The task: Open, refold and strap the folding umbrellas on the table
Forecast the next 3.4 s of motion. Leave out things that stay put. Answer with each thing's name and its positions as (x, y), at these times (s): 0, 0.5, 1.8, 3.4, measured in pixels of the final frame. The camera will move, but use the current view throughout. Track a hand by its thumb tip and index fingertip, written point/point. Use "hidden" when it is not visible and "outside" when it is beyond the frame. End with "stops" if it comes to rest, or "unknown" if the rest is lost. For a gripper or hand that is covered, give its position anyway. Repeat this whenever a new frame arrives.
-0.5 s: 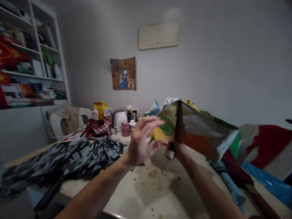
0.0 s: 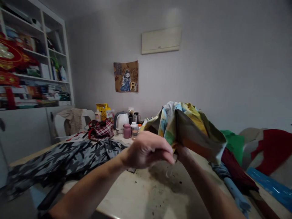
colorful patterned folding umbrella: hidden (179, 127) (178, 127) (188, 124)
left hand: (169, 151)/(165, 150) (154, 122)/(150, 119) (164, 127)/(164, 129) (151, 131)/(148, 131)

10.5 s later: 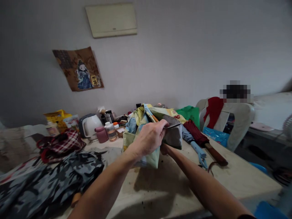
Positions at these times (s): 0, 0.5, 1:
colorful patterned folding umbrella: (151, 129) (149, 129) (163, 121)
left hand: (163, 130)/(167, 129) (159, 126)/(161, 132) (132, 120)/(131, 116)

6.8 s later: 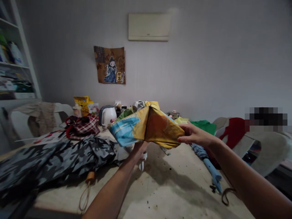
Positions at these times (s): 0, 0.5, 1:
right hand: (178, 140)/(175, 137) (168, 136)/(173, 132) (159, 145)/(163, 136)

